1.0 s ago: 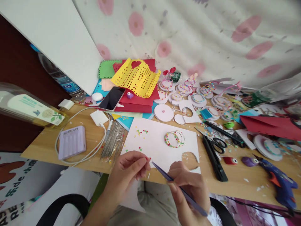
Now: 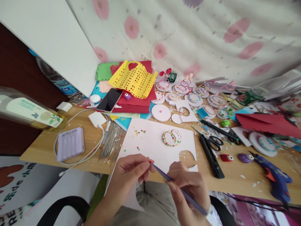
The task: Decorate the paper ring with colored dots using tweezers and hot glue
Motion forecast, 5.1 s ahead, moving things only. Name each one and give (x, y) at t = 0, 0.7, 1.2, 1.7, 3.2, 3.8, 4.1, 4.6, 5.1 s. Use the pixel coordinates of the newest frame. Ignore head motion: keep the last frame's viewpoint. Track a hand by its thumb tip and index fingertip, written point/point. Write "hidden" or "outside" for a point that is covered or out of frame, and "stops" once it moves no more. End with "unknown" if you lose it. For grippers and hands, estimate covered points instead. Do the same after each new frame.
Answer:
purple tweezers: (179, 188) (149, 164) (153, 163) (145, 164) (168, 194) (168, 196) (167, 195) (166, 182) (179, 172)
blue hot glue gun: (275, 174) (275, 174) (275, 174) (276, 173) (223, 178) (223, 177) (226, 174) (292, 158) (285, 168)
small red paper dot: (150, 161) (155, 158) (158, 156) (152, 161) (178, 196) (179, 198) (177, 198) (176, 183) (187, 167)
left hand: (150, 162)/(153, 163) (144, 152)/(147, 157) (155, 164)/(155, 170) (139, 166)/(144, 165) (160, 188)/(162, 188) (160, 188)/(162, 190) (159, 190)/(161, 191) (158, 179)/(164, 178) (178, 173)/(183, 174)
right hand: (174, 183)/(176, 188) (168, 190)/(175, 175) (263, 181)/(288, 197) (263, 169)/(272, 183) (221, 188)/(233, 186) (220, 187)/(229, 182) (223, 187)/(235, 183) (267, 156)/(277, 161) (275, 166)/(273, 173)

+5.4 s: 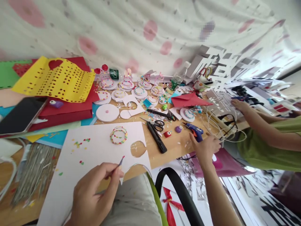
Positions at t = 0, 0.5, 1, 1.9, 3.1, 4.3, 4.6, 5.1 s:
purple tweezers: (118, 166) (124, 168) (133, 150) stops
small red paper dot: (124, 157) (122, 147) (126, 139) (121, 144) (121, 143) hidden hidden hidden
left hand: (117, 170)/(119, 174) (123, 155)/(124, 162) (111, 147)/(118, 141) (119, 134)/(122, 134) stops
right hand: (191, 134)/(206, 134) (126, 171)/(122, 184) (135, 147)/(132, 160) (134, 144)/(134, 156) stops

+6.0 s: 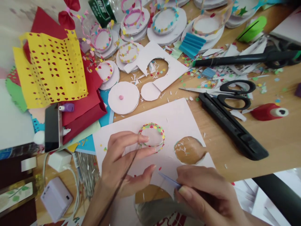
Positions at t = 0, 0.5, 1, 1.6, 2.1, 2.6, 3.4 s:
purple tweezers: (176, 184) (175, 178) (172, 175) (172, 176) (172, 178) (183, 171) (186, 170)
small red paper dot: (160, 168) (160, 168) (157, 162) (157, 162) (157, 162) (153, 160) hidden
left hand: (150, 158)/(154, 151) (153, 158)/(151, 152) (152, 157)/(151, 154) (151, 156)/(150, 154) (153, 158)/(150, 155) (147, 152)/(149, 153) (153, 153)/(153, 152)
right hand: (182, 187)/(179, 199) (176, 179)/(173, 191) (176, 180)/(172, 187) (175, 179)/(172, 185) (175, 181)/(172, 189) (184, 179)/(170, 176) (190, 175)/(185, 185)

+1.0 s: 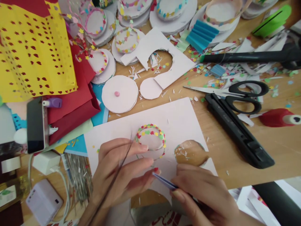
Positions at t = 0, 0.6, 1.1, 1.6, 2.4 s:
purple tweezers: (174, 187) (174, 188) (174, 190) (186, 182) (190, 180)
dotted paper ring coil: (151, 141) (151, 141) (151, 141) (150, 141) (154, 150)
left hand: (152, 166)/(151, 164) (151, 165)/(150, 163) (153, 167)/(149, 164) (146, 158)/(149, 162) (153, 162)/(154, 162)
right hand: (179, 192)/(175, 202) (177, 192)/(174, 200) (178, 193)/(174, 204) (187, 190)/(172, 188) (194, 187)/(187, 198)

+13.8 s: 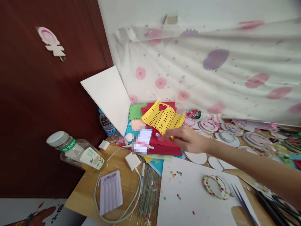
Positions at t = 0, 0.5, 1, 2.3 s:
white earbud case: (129, 137) (131, 138) (162, 152) outside

